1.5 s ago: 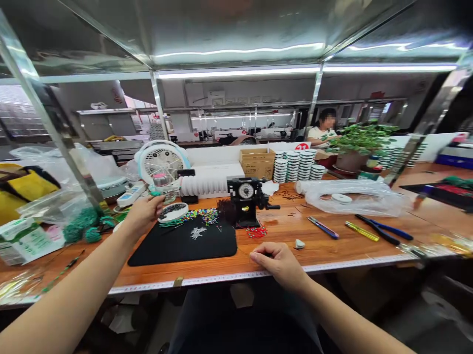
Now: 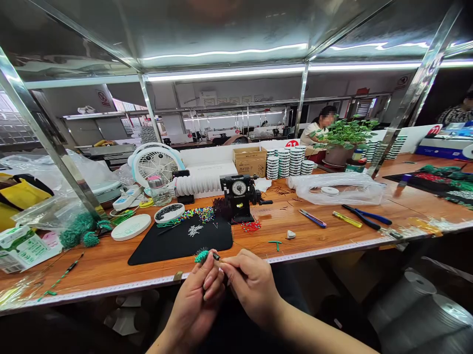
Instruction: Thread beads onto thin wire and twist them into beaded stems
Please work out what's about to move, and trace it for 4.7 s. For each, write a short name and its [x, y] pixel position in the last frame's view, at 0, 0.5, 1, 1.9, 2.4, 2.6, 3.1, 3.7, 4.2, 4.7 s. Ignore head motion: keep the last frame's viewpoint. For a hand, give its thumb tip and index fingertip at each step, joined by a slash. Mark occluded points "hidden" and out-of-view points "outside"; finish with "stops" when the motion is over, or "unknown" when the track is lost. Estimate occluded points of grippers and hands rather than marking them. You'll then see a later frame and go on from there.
green beaded ball on a dark stem: [202, 257] [204, 258] [220, 262] [209, 254] [214, 265] [220, 267] [150, 234] [127, 246] stops
small black bead: [217, 257] [228, 266] hidden hidden hidden hidden hidden hidden hidden hidden
left hand: [214, 255]/[215, 259] [220, 255]/[220, 267] [231, 273]/[230, 275] [222, 257]/[220, 264] [221, 268]/[220, 280] [225, 267]/[225, 278] [157, 238]/[157, 243] [222, 260]/[223, 253] [225, 252]/[223, 259] [205, 243]/[204, 249]
right hand: [226, 266]/[221, 271] [230, 258]/[230, 267] [231, 258]/[229, 266] [233, 260]/[237, 271] [232, 256]/[233, 269] [227, 261]/[222, 268] [243, 258]/[247, 269] [240, 255]/[239, 264] [253, 265]/[250, 270] [267, 241]/[266, 247]

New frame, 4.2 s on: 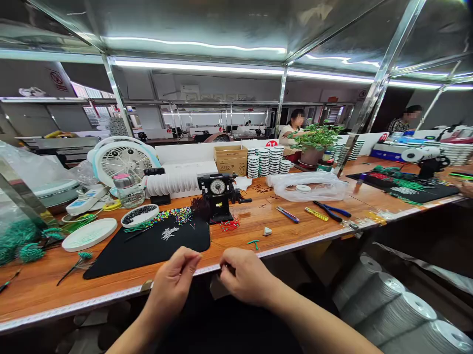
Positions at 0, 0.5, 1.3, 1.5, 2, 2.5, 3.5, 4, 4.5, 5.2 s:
blue and red thread snips: [287, 214] [287, 214] [282, 210] [254, 214] [191, 296] [191, 288] [289, 223] stops
left hand: [199, 257]/[197, 264] [177, 249]/[177, 255] [172, 267]/[175, 261] [171, 270]/[170, 271] [170, 282]/[165, 292] [173, 284]/[168, 292] [183, 266]/[180, 267] [168, 260]/[169, 261] unknown
right hand: [229, 267]/[226, 273] [245, 241]/[243, 247] [288, 213]/[286, 214] [258, 222]/[257, 224] [199, 279]/[198, 317] [197, 282]/[202, 317] [202, 269]/[202, 272] [215, 247]/[222, 254] [214, 251]/[219, 262] [222, 240]/[224, 251]

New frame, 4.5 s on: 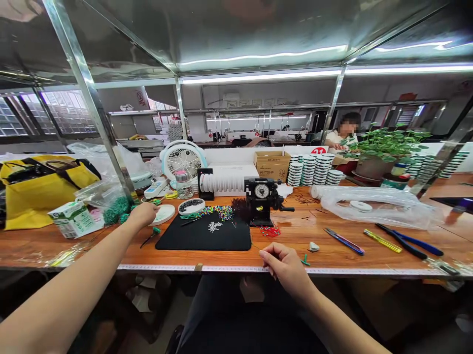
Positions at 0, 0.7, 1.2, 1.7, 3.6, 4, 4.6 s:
blue and red thread snips: [345, 242] [345, 242] [346, 230] [316, 226] [351, 241] stops
thin dark brown cord: hidden hidden hidden hidden hidden [233, 209] [250, 227]
right hand: [260, 250]/[264, 261] [269, 240]/[270, 251] [349, 234]/[344, 236] [317, 224]/[314, 238] [271, 241]/[272, 248] [271, 242]/[272, 248] [270, 236]/[270, 241]

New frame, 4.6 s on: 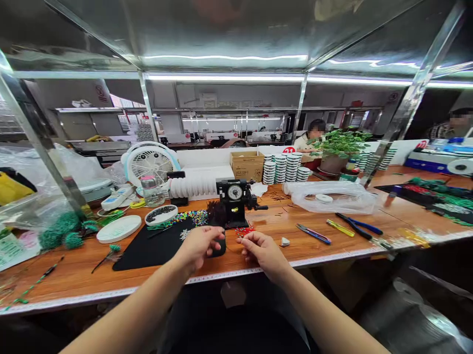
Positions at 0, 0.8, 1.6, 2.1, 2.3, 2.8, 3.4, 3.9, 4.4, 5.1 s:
thin dark brown cord: [223, 232] hidden hidden hidden hidden hidden [226, 254] stops
right hand: [242, 240]/[243, 245] [239, 246]/[240, 252] [237, 248]/[239, 254] [241, 245]/[241, 252] [247, 240]/[244, 246] [236, 258]/[236, 265] [235, 255]/[237, 264] [235, 267]/[238, 277] stops

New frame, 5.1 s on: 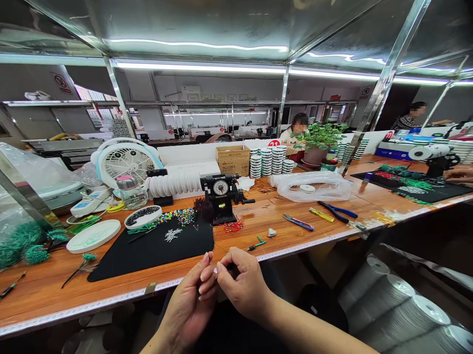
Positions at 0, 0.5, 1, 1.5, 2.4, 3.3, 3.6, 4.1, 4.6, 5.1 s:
thin dark brown cord: [210, 255] [220, 243] [199, 258] [191, 255] [220, 237] [226, 239] [222, 243] [216, 263] [235, 253] [231, 255]
left hand: [208, 257]/[211, 257] [220, 244]/[221, 249] [226, 247]/[230, 243] [217, 243]/[216, 250] [230, 236]/[227, 244] [215, 227]/[218, 229] [203, 229]/[208, 230] [210, 237]/[215, 245] [188, 243]/[191, 234] [181, 236]/[184, 239]
right hand: [222, 267]/[224, 275] [223, 246]/[225, 256] [228, 243]/[228, 254] [226, 242]/[225, 247] [239, 244]/[240, 248] [237, 247]/[239, 253] [237, 248]/[239, 255] [232, 245]/[232, 236] [229, 246]/[233, 253] [226, 251]/[229, 259]

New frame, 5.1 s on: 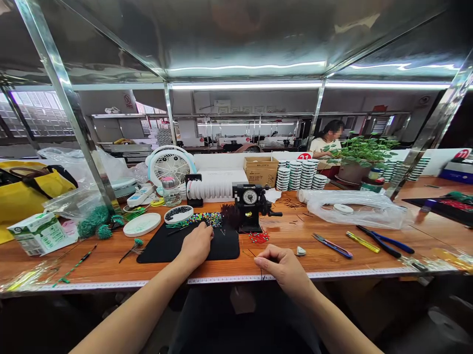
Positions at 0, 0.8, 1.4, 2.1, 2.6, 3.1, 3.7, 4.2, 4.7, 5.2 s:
thin dark brown cord: [260, 264] [242, 253] [242, 252] [261, 253] [261, 249] [259, 249] [259, 251] [259, 252] [260, 252] [260, 261]
left hand: [211, 235]/[213, 239] [238, 246]/[235, 242] [238, 248]/[228, 248] [255, 246]/[250, 241] [258, 248]/[258, 245] [258, 248]/[257, 247] [257, 251]/[259, 253] [255, 253]/[262, 259] [261, 255]/[258, 265] [262, 260]/[258, 268]
right hand: [256, 258]/[258, 267] [243, 257]/[247, 265] [242, 256]/[246, 265] [278, 223]/[270, 230] [267, 248]/[261, 251] [265, 252]/[261, 252] [267, 251]/[264, 257] [264, 252]/[264, 257] [267, 252]/[264, 253] [262, 262]/[265, 266]

